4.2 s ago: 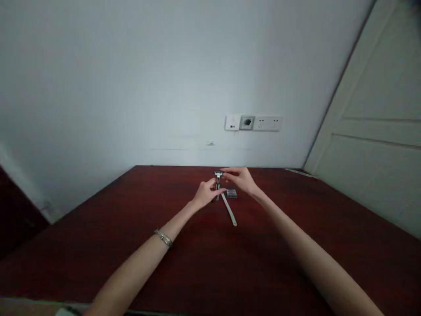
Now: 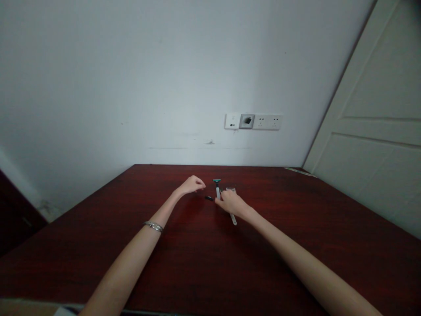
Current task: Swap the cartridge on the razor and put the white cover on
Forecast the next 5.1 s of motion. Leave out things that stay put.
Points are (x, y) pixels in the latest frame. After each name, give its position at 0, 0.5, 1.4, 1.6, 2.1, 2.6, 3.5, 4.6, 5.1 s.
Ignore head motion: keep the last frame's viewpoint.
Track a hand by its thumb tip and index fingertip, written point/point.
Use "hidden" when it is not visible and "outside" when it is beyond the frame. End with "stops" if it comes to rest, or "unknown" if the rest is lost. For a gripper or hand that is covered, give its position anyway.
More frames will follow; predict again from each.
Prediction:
black and silver razor: (218, 190) (216, 199) stops
black and green razor cartridge: (209, 198) (209, 198) (209, 198) (209, 198) (209, 194) (216, 185) (219, 185) stops
left hand: (205, 187)/(206, 189) (205, 198)/(208, 196) (207, 198)/(207, 198) (207, 198)/(206, 198) (208, 196)/(206, 196) (214, 187)/(214, 188) (217, 187)/(216, 189) (217, 185)/(218, 187) (220, 192)/(221, 191)
right hand: (216, 198)/(222, 204) (216, 206)/(219, 207) (227, 188)/(232, 197) (229, 186)/(235, 196) (225, 190)/(227, 195) (221, 189)/(219, 188) (223, 186)/(221, 184) (223, 186)/(222, 184) (223, 188)/(220, 187)

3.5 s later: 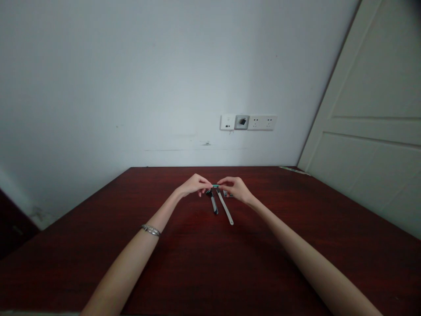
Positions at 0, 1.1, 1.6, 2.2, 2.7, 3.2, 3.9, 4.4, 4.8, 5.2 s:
black and green razor cartridge: (215, 186) (216, 186) (217, 188) (214, 177) (217, 177) (220, 178) (220, 180) (224, 181) (228, 190) (227, 191)
left hand: (213, 187)/(213, 190) (213, 186)/(214, 188) (216, 192)/(217, 192) (216, 179)/(215, 179) (219, 179)/(219, 178) (216, 178)/(216, 178) (217, 180)/(217, 180) (211, 175)/(212, 176) stops
right hand: (219, 187)/(218, 185) (220, 187)/(218, 184) (219, 189)/(217, 187) (222, 182)/(220, 178) (221, 181)/(219, 179) (223, 179)/(221, 177) (224, 182)/(222, 181) (229, 184)/(227, 184) (233, 190)/(231, 190) (232, 191)/(231, 191)

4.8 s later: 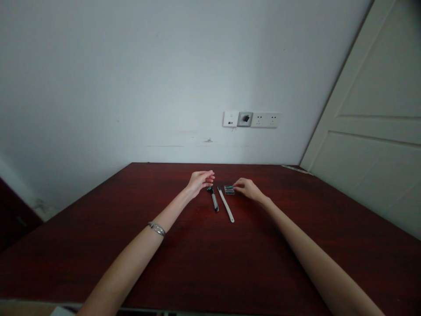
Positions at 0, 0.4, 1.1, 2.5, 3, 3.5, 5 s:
black and silver razor: (214, 197) (214, 197) (214, 197) (214, 197) (214, 197) (214, 198) (217, 182)
left hand: (213, 172)/(214, 175) (213, 172)/(214, 175) (213, 172)/(215, 176) (213, 175)/(213, 176) (212, 193)/(210, 195) (215, 195)/(211, 196) (218, 179)/(213, 180)
right hand: (235, 188)/(233, 187) (233, 188)/(232, 188) (233, 187)/(231, 190) (232, 185)/(232, 186) (227, 190)/(229, 193) (227, 192)/(231, 197) (217, 193)/(222, 193)

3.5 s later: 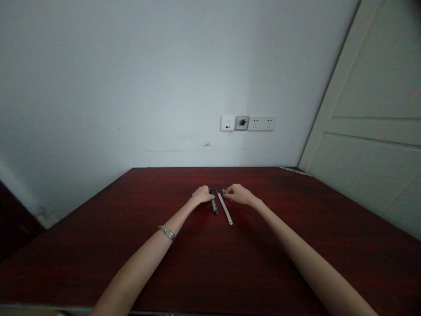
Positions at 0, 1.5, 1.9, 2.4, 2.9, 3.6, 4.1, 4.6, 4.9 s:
black and silver razor: (212, 201) (215, 185) (223, 181) (273, 190) (278, 193) (277, 192) (283, 189) stops
left hand: (214, 198)/(210, 199) (216, 183)/(212, 184) (222, 175)/(219, 181) (220, 196)/(217, 201) (219, 197)/(216, 202) (226, 199)/(220, 203) (213, 190)/(211, 196) (210, 185)/(209, 191) (213, 183)/(212, 189)
right hand: (225, 195)/(229, 200) (215, 196)/(220, 196) (223, 190)/(227, 191) (274, 199)/(279, 202) (278, 200)/(283, 204) (273, 198)/(280, 204) (229, 206)/(236, 209) (225, 207)/(229, 210) (227, 207)/(230, 210)

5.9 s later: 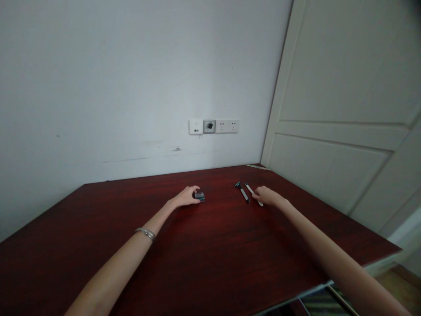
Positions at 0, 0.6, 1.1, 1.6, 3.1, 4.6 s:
clear cartridge case: (199, 196) (202, 195) (223, 201) (236, 191) (259, 189) (259, 189)
left hand: (199, 202)/(201, 190) (201, 200)/(203, 188) (223, 209)/(224, 189) (220, 204)/(218, 190) (170, 202)/(165, 196) (168, 204)/(167, 198)
right hand: (253, 195)/(258, 200) (251, 190)/(257, 195) (230, 215)/(223, 196) (239, 199)/(234, 187) (210, 190)/(207, 189) (190, 205)/(186, 202)

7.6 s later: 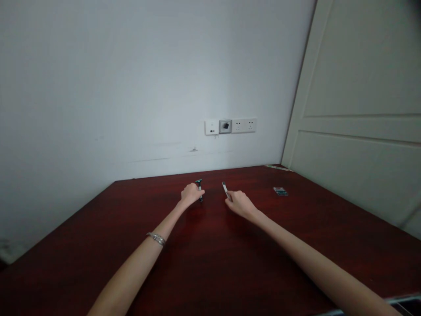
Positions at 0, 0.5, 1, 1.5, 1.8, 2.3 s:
black and silver razor: (200, 189) (185, 200) (188, 202) (190, 202) stops
long flat white stick: (228, 196) (200, 205) stops
left hand: (202, 192)/(199, 194) (188, 203)/(185, 204) (191, 206)/(187, 206) (192, 206)/(189, 208) (193, 205)/(189, 208) (187, 192)/(186, 200)
right hand: (228, 199)/(229, 202) (200, 209)/(201, 210) (198, 211)/(201, 212) (216, 191)/(215, 184) (254, 183)/(252, 176) (281, 195)/(280, 184)

